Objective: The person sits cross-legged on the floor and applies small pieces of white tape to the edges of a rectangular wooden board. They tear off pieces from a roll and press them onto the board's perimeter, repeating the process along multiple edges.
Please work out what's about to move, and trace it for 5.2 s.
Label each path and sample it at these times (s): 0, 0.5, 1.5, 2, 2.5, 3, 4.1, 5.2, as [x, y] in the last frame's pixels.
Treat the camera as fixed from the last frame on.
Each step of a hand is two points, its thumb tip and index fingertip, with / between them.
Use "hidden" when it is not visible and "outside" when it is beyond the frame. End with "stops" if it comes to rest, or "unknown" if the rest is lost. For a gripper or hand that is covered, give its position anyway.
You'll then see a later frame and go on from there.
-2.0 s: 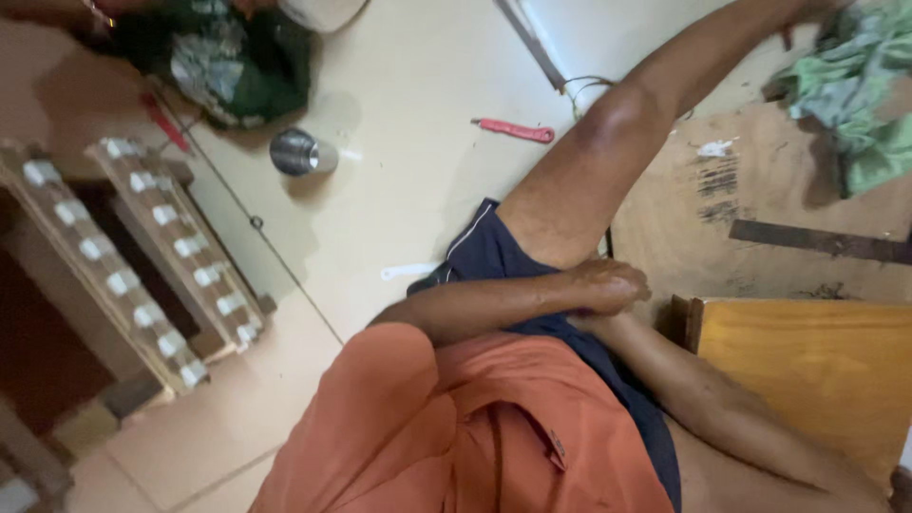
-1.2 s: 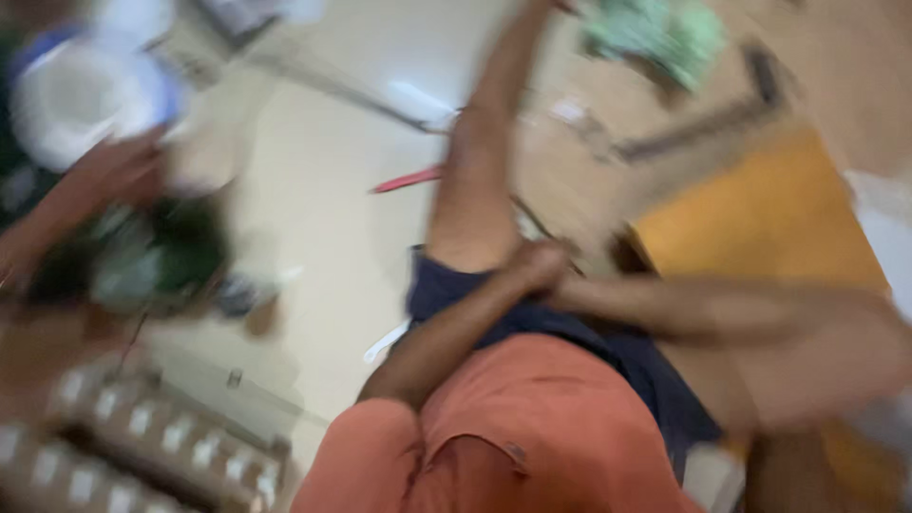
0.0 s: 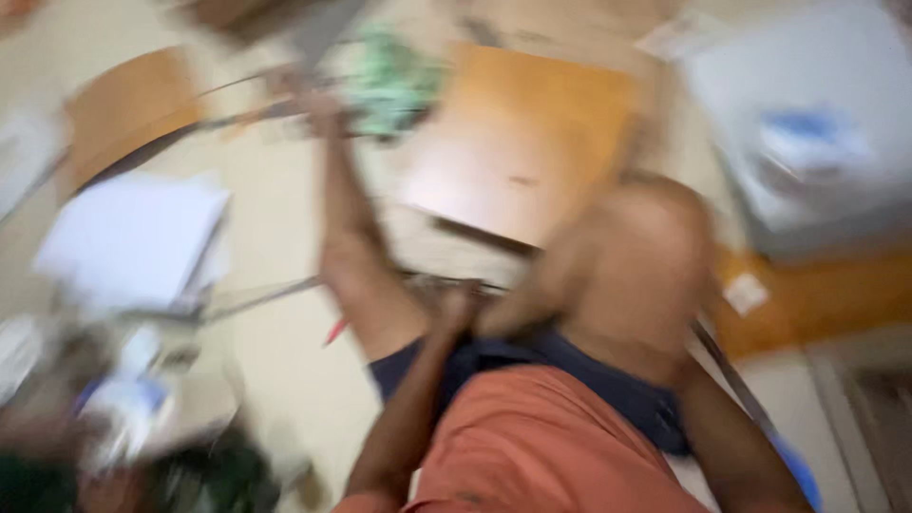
roll of white masking tape: hidden hidden [641, 235] [545, 259] [520, 272] [518, 316] [543, 299] [561, 303]
rectangular wooden board: [516, 145] [516, 145] [516, 145] [516, 145] [516, 145] [516, 145] [516, 145] [530, 244]
left hand: [487, 288]/[484, 280] [469, 302]/[468, 291] [552, 299]/[550, 272] [543, 305]/[535, 285] [506, 314]/[510, 298] [530, 344]/[521, 312] [563, 278]/[564, 279] [578, 277]/[580, 280]
right hand: [619, 281]/[625, 270] [660, 281]/[670, 268] [684, 245]/[704, 209] [564, 277]/[575, 241] [545, 286]/[548, 272] [540, 317]/[543, 317] [579, 260]/[594, 237] [578, 274]/[575, 243]

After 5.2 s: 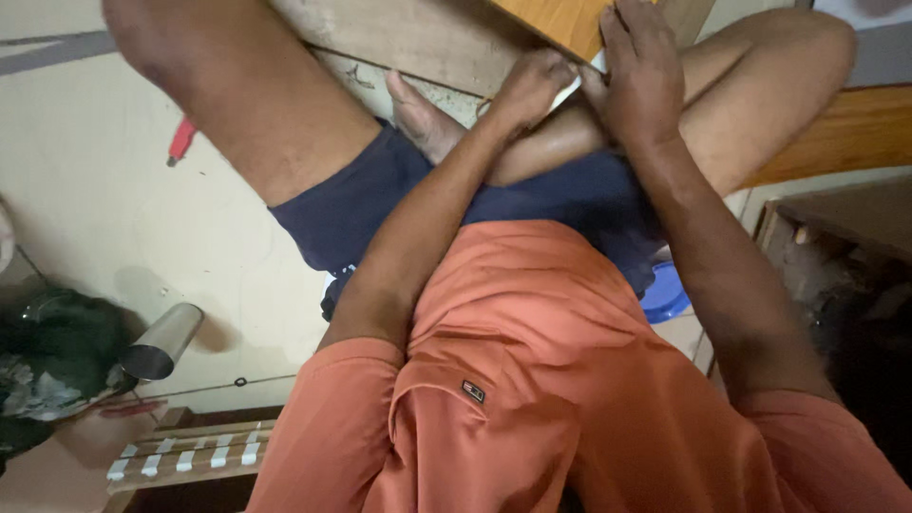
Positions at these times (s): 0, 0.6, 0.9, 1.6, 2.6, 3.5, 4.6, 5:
roll of white masking tape: [539, 103] [520, 93] [525, 86] [533, 82] [534, 82] [524, 82] [494, 61] [502, 59]
rectangular wooden board: [570, 20] [568, 13] outside outside outside outside outside outside
left hand: [573, 69]/[569, 73] [522, 54]/[530, 57] [528, 76]/[537, 50] [545, 69]/[546, 65] [554, 54]/[545, 59] [521, 39]/[532, 50] [516, 39]/[513, 33] [519, 31]/[520, 34]
right hand: [590, 72]/[609, 21] [601, 58]/[600, 18] [575, 81]/[584, 39] [575, 48]/[582, 46] [578, 40]/outside [577, 21]/outside [539, 13]/outside [547, 12]/outside

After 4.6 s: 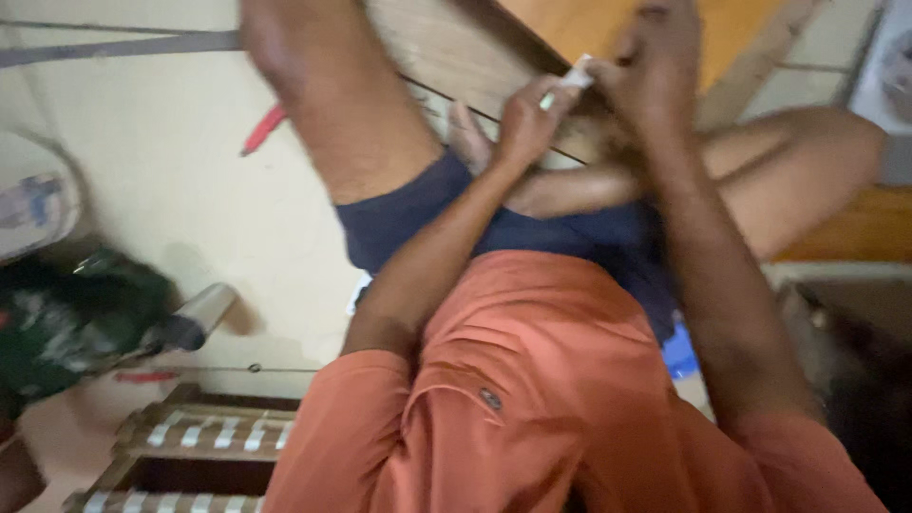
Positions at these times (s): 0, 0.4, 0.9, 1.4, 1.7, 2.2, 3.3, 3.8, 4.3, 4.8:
roll of white masking tape: [549, 108] [555, 107] [560, 113] [568, 117] [543, 87] [552, 91] [535, 90] [535, 86] [525, 81] [517, 45]
rectangular wooden board: [627, 37] [624, 23] [640, 25] outside outside outside [646, 2] outside outside outside
left hand: [572, 92]/[570, 87] [576, 86]/[575, 88] [578, 74]/[575, 84] [581, 65]/[584, 75] [542, 50]/[551, 56] [550, 91]/[557, 50] [540, 60]/[542, 70] [546, 41]/[546, 59] [520, 37]/[531, 38] [517, 46]/outside
right hand: [599, 75]/[625, 62] [606, 74]/[636, 45] [596, 77]/[622, 27] [584, 62]/[599, 29] [585, 39]/outside [569, 73]/[580, 56] [558, 41]/[596, 2] [554, 48]/outside [558, 16]/outside [529, 20]/outside

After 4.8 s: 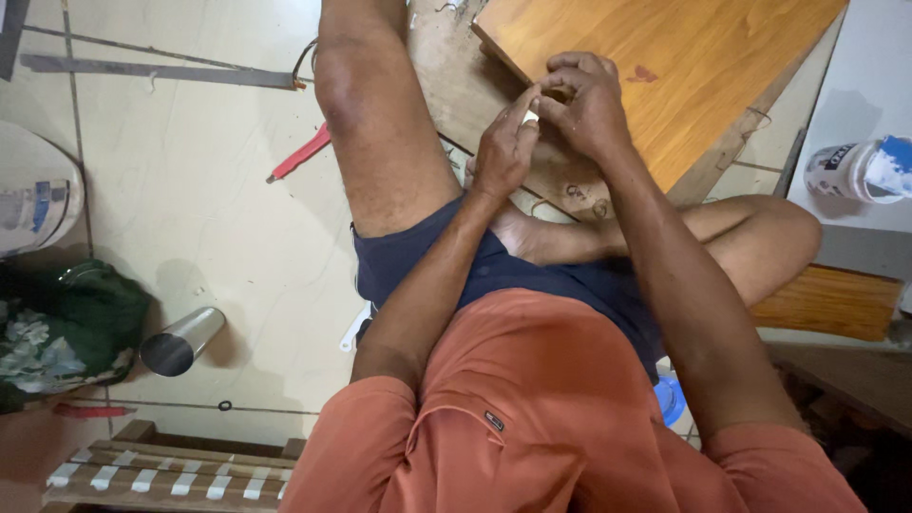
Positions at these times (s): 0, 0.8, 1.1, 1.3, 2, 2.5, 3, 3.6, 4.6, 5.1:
roll of white masking tape: [529, 123] [517, 123] [521, 139] [520, 136] [518, 130] [514, 98] [499, 90] [500, 108] [494, 114] [502, 72]
rectangular wooden board: [663, 68] [671, 70] [671, 86] [673, 64] [658, 73] [666, 53] [666, 53] [669, 63] [656, 31] [663, 11]
left hand: [529, 123]/[532, 87] [530, 98]/[530, 111] [534, 105]/[535, 119] [532, 100]/[529, 113] [514, 96]/[522, 99] [513, 104]/[513, 64] [511, 73]/[506, 71] [507, 80]/[511, 89] [484, 67]/[493, 77] [500, 71]/[495, 33]
right hand: [541, 105]/[549, 87] [545, 90]/[576, 71] [546, 94]/[587, 64] [546, 90]/[573, 51] [537, 77]/[546, 49] [527, 87]/[534, 64] [522, 56]/[533, 48] [519, 63]/[555, 34] [506, 38]/[519, 9] [501, 46]/[506, 24]

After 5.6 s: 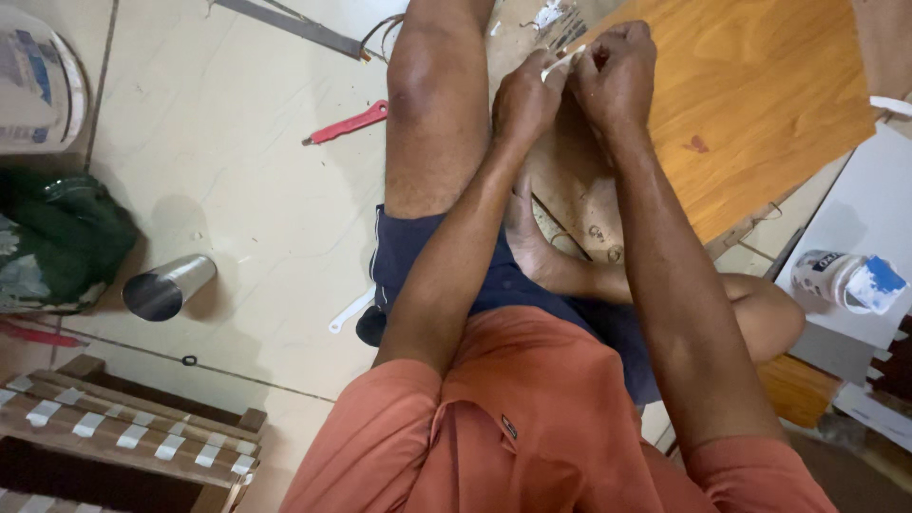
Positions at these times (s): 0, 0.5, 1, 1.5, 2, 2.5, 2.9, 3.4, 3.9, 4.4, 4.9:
roll of white masking tape: [544, 80] [538, 119] [536, 113] [537, 119] [538, 104] [542, 91] [550, 36] [515, 122] [550, 194] [581, 228] [559, 226]
rectangular wooden board: [734, 97] [739, 94] [743, 96] [739, 95] [734, 86] [735, 86] [730, 98] [711, 93] [654, 166] [649, 184] [649, 184]
left hand: [562, 68]/[554, 58] [560, 74]/[552, 84] [552, 71]/[553, 82] [555, 65]/[558, 76] [540, 62]/[536, 65] [548, 66]/[545, 66] [581, 27]/[555, 4] [543, 125]/[520, 103] [567, 210]/[566, 168] [580, 236]/[595, 196] [577, 223]/[572, 219]
right hand: [577, 45]/[584, 45] [572, 63]/[612, 58] [560, 68]/[601, 35] [551, 60]/[593, 16] [568, 66]/outside [596, 17]/outside [705, 159]/[764, 148] [778, 122]/[811, 111] [658, 163]/[664, 156] [592, 223]/[607, 202] [616, 218]/[638, 202]

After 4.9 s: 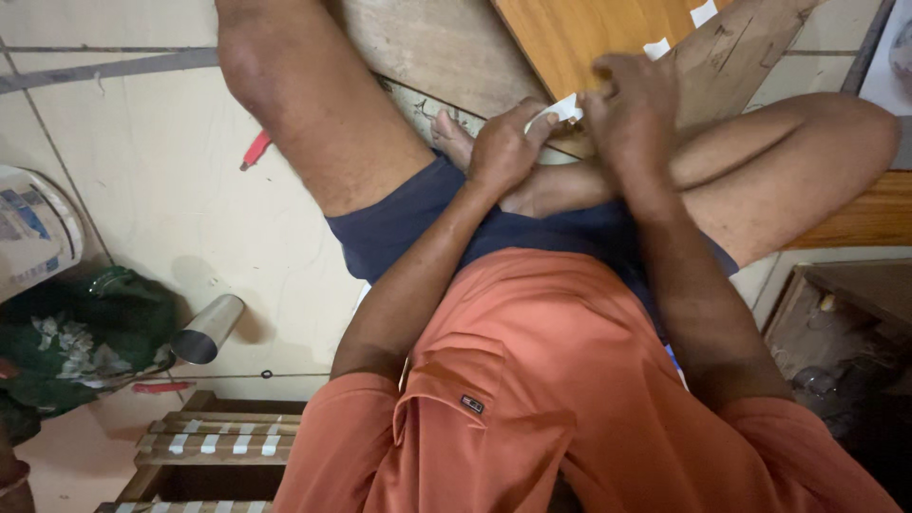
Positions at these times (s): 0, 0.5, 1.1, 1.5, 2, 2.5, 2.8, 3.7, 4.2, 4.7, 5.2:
roll of white masking tape: [533, 130] [520, 136] [532, 131] [531, 132] [532, 127] [548, 128] [554, 137] [557, 93] [535, 80] [537, 79] [544, 93]
rectangular wooden board: [598, 40] [598, 40] [598, 40] [594, 39] [611, 32] outside outside outside outside outside outside
left hand: [550, 118]/[546, 114] [542, 122]/[543, 124] [557, 118]/[557, 117] [554, 114]/[551, 116] [556, 108]/[556, 107] [571, 87]/[573, 92] [575, 88]/[574, 103] [561, 95]/[561, 37] [556, 62]/[554, 61] [562, 56]/[561, 59] [565, 42]/[569, 52]
right hand: [588, 94]/[604, 63] [610, 93]/[613, 52] [577, 114]/[607, 52] [570, 105]/[618, 23] [577, 104]/[624, 11] [576, 97]/[608, 10] [580, 77]/[609, 5] [572, 73]/[580, 65] [576, 44]/[602, 42] [575, 41]/outside [565, 52]/outside

